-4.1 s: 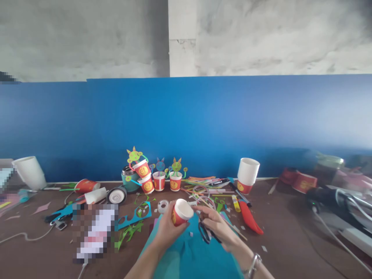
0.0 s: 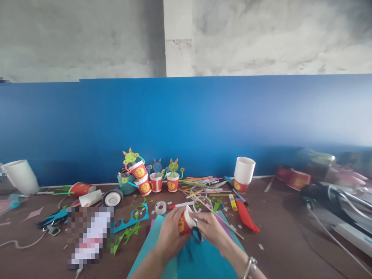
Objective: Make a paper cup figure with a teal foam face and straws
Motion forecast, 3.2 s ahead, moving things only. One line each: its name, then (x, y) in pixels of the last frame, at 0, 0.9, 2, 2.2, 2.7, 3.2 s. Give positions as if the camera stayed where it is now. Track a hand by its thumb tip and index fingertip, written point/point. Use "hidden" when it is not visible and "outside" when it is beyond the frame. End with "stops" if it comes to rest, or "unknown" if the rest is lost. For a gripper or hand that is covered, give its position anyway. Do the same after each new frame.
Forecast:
red and white paper cup: (185, 220) (178, 212) (171, 206) (173, 208) (177, 210) (177, 210)
long pale straw: (220, 218) (220, 218) (202, 223) (203, 230) (207, 233) (209, 234)
left hand: (187, 230)/(186, 208) (181, 219)/(174, 202) (177, 212)/(168, 199) (178, 216)/(170, 201) (179, 219)/(172, 204) (181, 218)/(171, 199)

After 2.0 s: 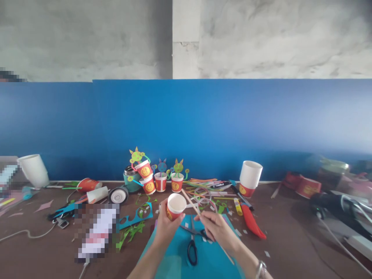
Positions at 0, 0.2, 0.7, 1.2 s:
long pale straw: (207, 226) (209, 232) (213, 236) (214, 237)
left hand: (182, 213)/(172, 200) (182, 217)/(175, 202) (184, 221)/(177, 204) (185, 219)/(176, 200)
right hand: (200, 214)/(196, 221) (197, 220)/(194, 232) (199, 222)/(196, 233) (199, 219)/(197, 228)

